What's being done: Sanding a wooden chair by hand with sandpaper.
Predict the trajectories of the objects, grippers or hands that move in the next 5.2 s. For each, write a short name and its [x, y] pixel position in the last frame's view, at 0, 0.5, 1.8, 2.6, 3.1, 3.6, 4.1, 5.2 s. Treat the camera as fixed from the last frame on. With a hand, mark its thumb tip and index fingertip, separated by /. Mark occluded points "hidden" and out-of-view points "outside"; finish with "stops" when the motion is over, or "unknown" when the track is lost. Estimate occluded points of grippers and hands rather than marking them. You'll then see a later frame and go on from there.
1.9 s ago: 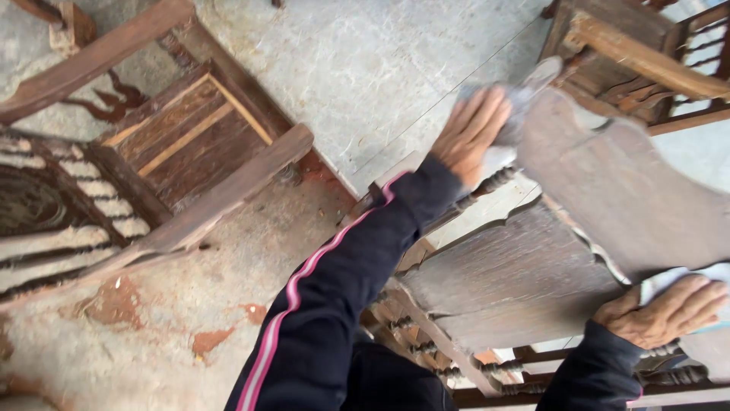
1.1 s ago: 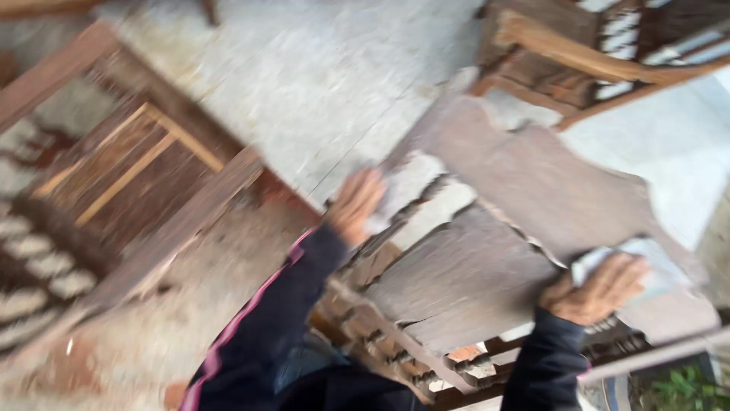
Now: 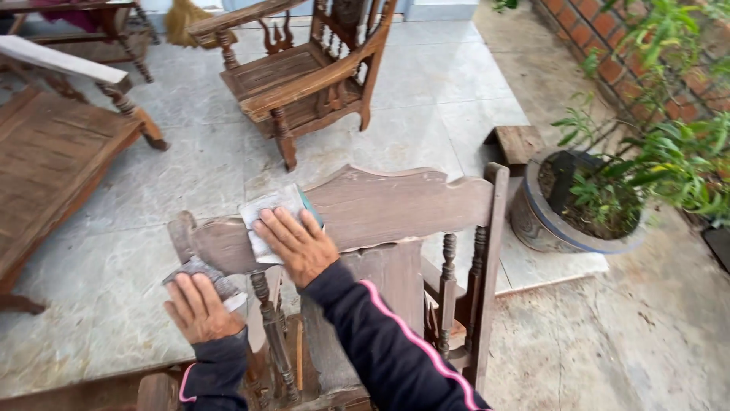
small grey folded sandpaper: [205, 282] [204, 285] [331, 367] outside outside outside outside [494, 381]
white and teal sandpaper sheet: [279, 220] [302, 248] [401, 350] [351, 263] [366, 344] [395, 380] [415, 315] [402, 256]
left hand: [218, 297]/[197, 274] [220, 297]/[194, 278] [341, 378]/[326, 358] outside outside outside outside [510, 391]/[487, 376]
right hand: [304, 239]/[280, 212] [319, 269]/[304, 240] [413, 344]/[392, 345] [361, 288]/[337, 281] [380, 351]/[356, 355] [406, 381]/[379, 377] [425, 328]/[398, 315] [413, 284]/[384, 278]

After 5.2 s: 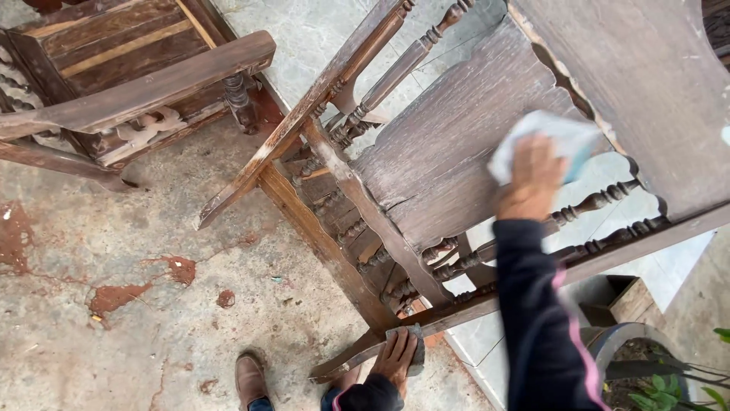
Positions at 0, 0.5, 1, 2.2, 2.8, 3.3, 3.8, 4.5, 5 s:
small grey folded sandpaper: [411, 346] [418, 333] [418, 325] [422, 327] [440, 275] [397, 286] [350, 280] [317, 281] [312, 278]
white and teal sandpaper sheet: [544, 148] [551, 97] [477, 114] [551, 145] [499, 286] [440, 304] [505, 172] [374, 226] [372, 160]
left hand: [408, 366]/[412, 337] [419, 355]/[414, 322] [423, 348]/[416, 316] [424, 342]/[414, 312] [450, 286]/[464, 275] [411, 291]/[428, 289] [343, 283]/[346, 278] [314, 286]/[314, 283] [311, 286]/[307, 279]
right hand: [509, 184]/[511, 142] [515, 142]/[514, 99] [471, 149]/[452, 118] [526, 217]/[511, 185] [521, 297]/[506, 278] [432, 358]/[445, 295] [490, 207]/[492, 172] [388, 241]/[378, 213] [386, 171]/[379, 144]

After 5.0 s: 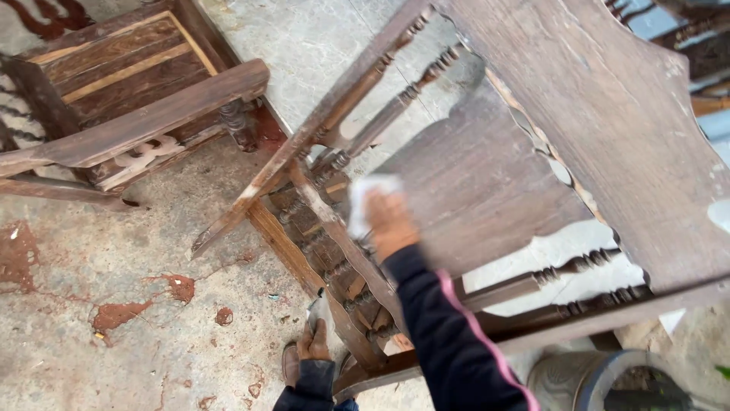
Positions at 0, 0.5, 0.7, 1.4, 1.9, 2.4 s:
small grey folded sandpaper: [318, 314] [316, 271] [436, 213] [503, 310] [503, 308] [460, 327]
white and teal sandpaper sheet: [375, 203] [658, 197] [658, 314] [686, 335] [675, 326] [571, 336]
left hand: [318, 323]/[314, 314] [313, 297]/[314, 278] [435, 241]/[429, 206] [500, 327]/[516, 303] [495, 325]/[519, 310] [462, 353]/[475, 329]
right hand: [390, 213]/[381, 188] [647, 254]/[652, 200] [634, 346]/[646, 312] [646, 341]/[679, 324] [639, 336]/[676, 321] [583, 352]/[593, 328]

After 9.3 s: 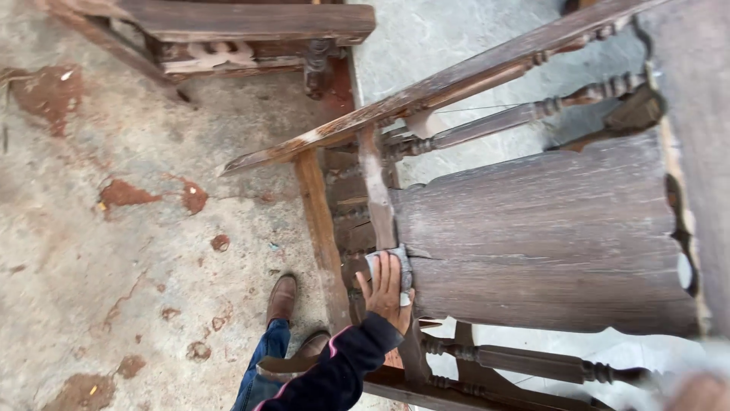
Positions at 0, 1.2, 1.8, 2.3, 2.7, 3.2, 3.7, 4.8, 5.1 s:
small grey folded sandpaper: [390, 269] [373, 150] [372, 154] [373, 152] [369, 153] [366, 148] [369, 146] [363, 138] [393, 274]
white and teal sandpaper sheet: hidden [559, 188] [435, 308] [453, 314] [608, 288] [619, 192] [629, 166] [630, 299] [630, 300]
left hand: [413, 291]/[396, 260] [391, 166]/[374, 137] [385, 173]/[371, 144] [384, 170]/[371, 144] [383, 170]/[368, 142] [382, 165]/[367, 136] [388, 164]/[369, 134] [383, 160]/[362, 131] [408, 286]/[395, 253]

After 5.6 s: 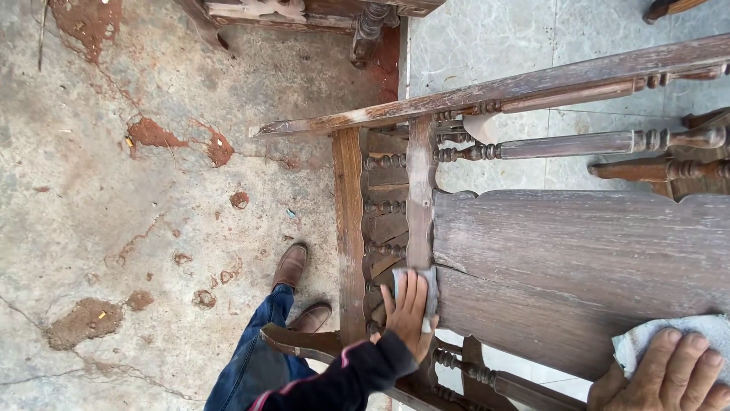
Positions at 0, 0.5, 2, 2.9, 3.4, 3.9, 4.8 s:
small grey folded sandpaper: [417, 295] [420, 313] [418, 246] [410, 128] [412, 124] [416, 150] [420, 218]
white and teal sandpaper sheet: [673, 348] [656, 339] [659, 339] [659, 345] [661, 337] [664, 327] [622, 332]
left hand: [432, 301]/[418, 265] [434, 329]/[423, 289] [438, 275]/[419, 239] [433, 148]/[405, 114] [434, 142]/[409, 105] [436, 170]/[419, 135] [441, 243]/[424, 209]
right hand: [625, 353]/[669, 334] [621, 349]/[671, 330] [622, 353]/[663, 336] [676, 330]/[709, 319] unknown

